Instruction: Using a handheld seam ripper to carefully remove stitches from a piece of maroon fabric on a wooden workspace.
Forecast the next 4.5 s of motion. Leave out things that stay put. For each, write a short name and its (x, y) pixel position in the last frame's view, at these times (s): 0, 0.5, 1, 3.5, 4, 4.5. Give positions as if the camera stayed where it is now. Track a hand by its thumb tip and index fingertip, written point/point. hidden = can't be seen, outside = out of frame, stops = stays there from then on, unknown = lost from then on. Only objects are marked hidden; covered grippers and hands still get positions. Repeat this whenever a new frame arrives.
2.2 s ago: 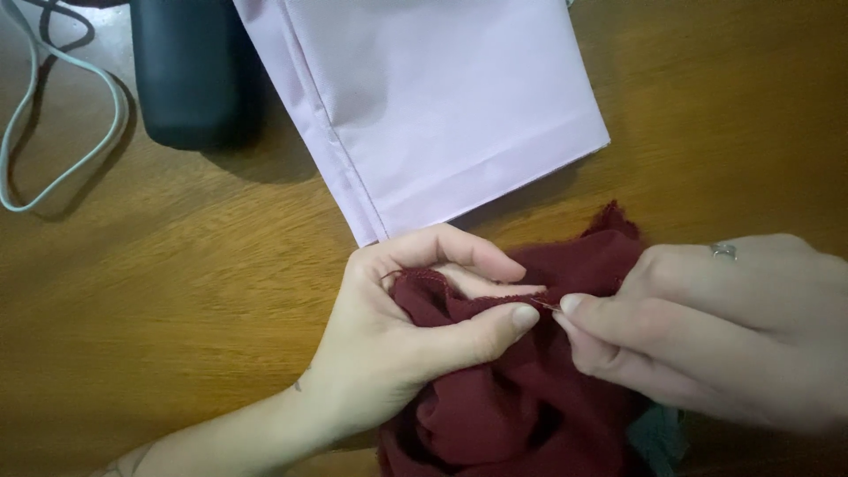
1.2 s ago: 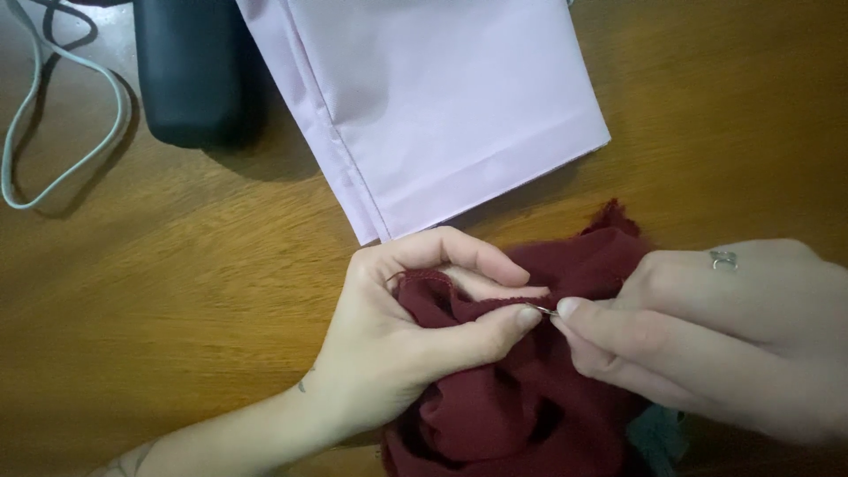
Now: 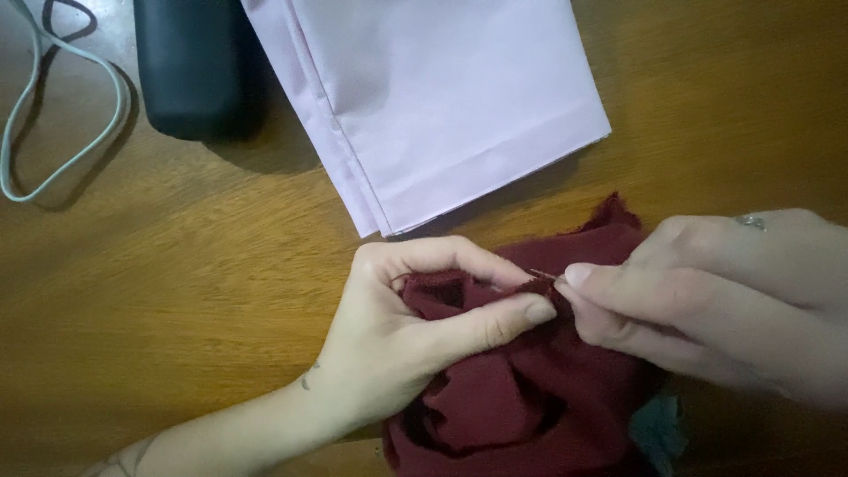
green-handled seam ripper: (551, 277) (555, 291) (557, 301) hidden hidden (566, 275)
left hand: (538, 316)/(535, 288) (547, 333)/(537, 314) (529, 301)/(536, 286) (534, 306)/(542, 291) (538, 309)/(543, 295) (538, 316)/(542, 307)
right hand: (585, 297)/(562, 275) (660, 279)/(684, 255) (651, 210)/(702, 247) unknown

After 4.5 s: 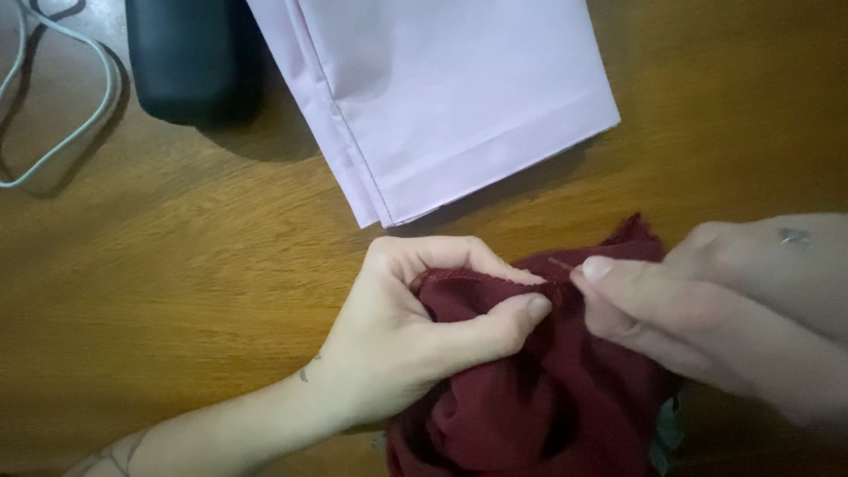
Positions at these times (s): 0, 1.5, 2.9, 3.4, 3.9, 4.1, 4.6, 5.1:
maroon fabric: (533, 374) (523, 371) (531, 375) (533, 374) (555, 373) (556, 377) (543, 375) (533, 373)
green-handled seam ripper: (567, 268) (555, 289) hidden hidden hidden (704, 208) (627, 258) (566, 297)
right hand: (591, 313)/(704, 340) (581, 303)/(578, 292) unknown

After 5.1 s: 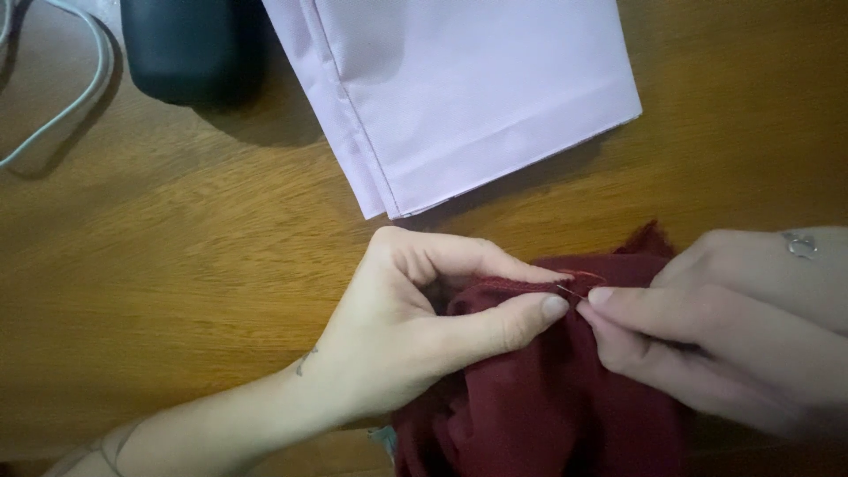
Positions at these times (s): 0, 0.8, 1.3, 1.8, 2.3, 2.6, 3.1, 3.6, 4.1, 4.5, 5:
maroon fabric: (546, 374) (548, 375) (572, 385) (564, 380) (575, 380) (578, 384) (605, 372) (543, 329) (583, 368) (595, 348) (572, 360)
green-handled seam ripper: (575, 294) (574, 298) (623, 279) (711, 246) (761, 235) (745, 261) outside outside (817, 232) outside (774, 350)
left hand: (554, 313)/(568, 287) (553, 320)/(571, 286) (567, 334)/(584, 303) (559, 313)/(573, 288) (560, 306)/(568, 289) (566, 320)/(567, 299) (561, 293)/(558, 294) (404, 179)/(414, 158) (558, 296)/(554, 269) (538, 285)/(548, 264) (547, 321)/(548, 340)
right hand: (604, 317)/(675, 330) (587, 319)/(705, 350) (606, 277)/(610, 250) (588, 275)/(564, 246) (627, 252)/(626, 255) (630, 253)/(649, 280) unknown

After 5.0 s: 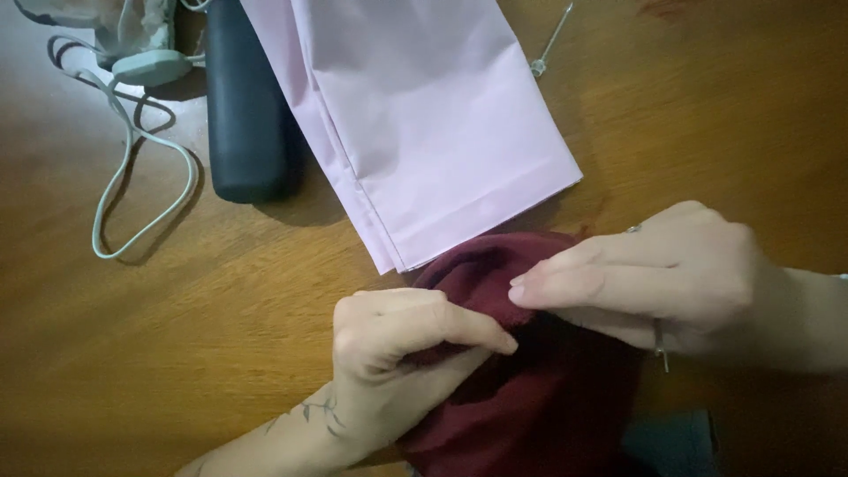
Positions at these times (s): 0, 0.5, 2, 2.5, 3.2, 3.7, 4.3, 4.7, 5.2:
maroon fabric: (527, 364) (517, 361) (508, 356) (506, 354) (505, 362) (494, 361) (512, 369) stops
green-handled seam ripper: (660, 342) (673, 349) (658, 409) (704, 399) (657, 406) (680, 373) (698, 246) (718, 201) (661, 235)
left hand: (508, 338)/(508, 350) (506, 317)/(504, 294) (488, 303)/(490, 322) (477, 303)/(476, 322) (486, 305)/(451, 350) (466, 294)/(442, 336) (512, 354)/(517, 325) (516, 340)/(518, 317) (514, 326)/(521, 312)
right hand: (558, 307)/(524, 289) (580, 305)/(568, 307) (575, 346)/(553, 330) (587, 363)/(549, 326) (563, 317)/(525, 307) (546, 345)/(544, 331) (590, 246)/(579, 233) (620, 220)/(615, 262) (577, 242)/(574, 277)

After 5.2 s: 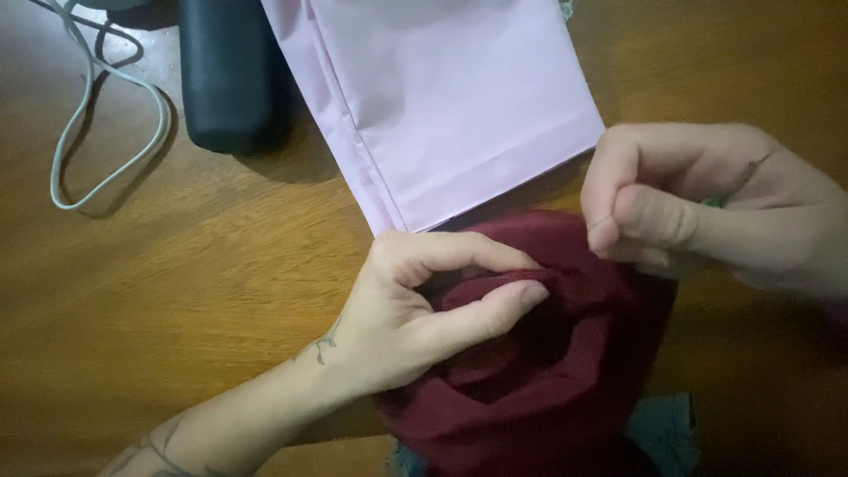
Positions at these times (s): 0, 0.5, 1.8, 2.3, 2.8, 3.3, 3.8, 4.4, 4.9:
maroon fabric: (530, 344) (528, 344) (541, 337) (560, 373) (593, 341) (593, 308) (596, 369) (527, 321) (532, 327)
green-handled seam ripper: (713, 203) (647, 305) hidden hidden hidden hidden outside (713, 268) (642, 295)
left hand: (533, 300)/(541, 284) (530, 289)/(526, 276) (511, 259)/(506, 256) (520, 250)/(515, 237) (676, 148)/(675, 100) (609, 203)/(649, 178) (549, 387)/(456, 356) (525, 305)/(463, 287) (530, 297)/(526, 273)
right hand: (613, 208)/(602, 248) (560, 276)/(567, 267) unknown

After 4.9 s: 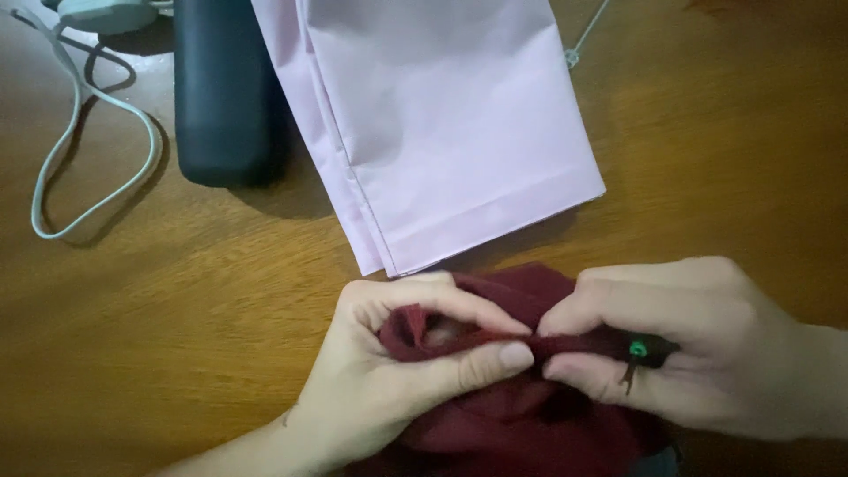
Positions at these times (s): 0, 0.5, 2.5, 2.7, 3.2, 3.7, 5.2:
maroon fabric: (523, 391) (525, 379) (541, 391) (540, 392) (547, 397) (550, 397) (547, 409)
green-handled seam ripper: (635, 360) (651, 297) (549, 357) (545, 362) (559, 359) (545, 362) (549, 363)
left hand: (522, 363)/(518, 337) (502, 336)/(525, 310) (537, 391)/(541, 371) (540, 393)/(541, 379) (544, 397)/(536, 392) (545, 398)/(537, 388) (547, 397)/(535, 396)
right hand: (556, 377)/(546, 352) (615, 319)/(582, 297) (603, 340)/(541, 335) (587, 327)/(545, 353) (600, 328)/(560, 341) (597, 356)/(542, 350) (606, 350)/(551, 351)

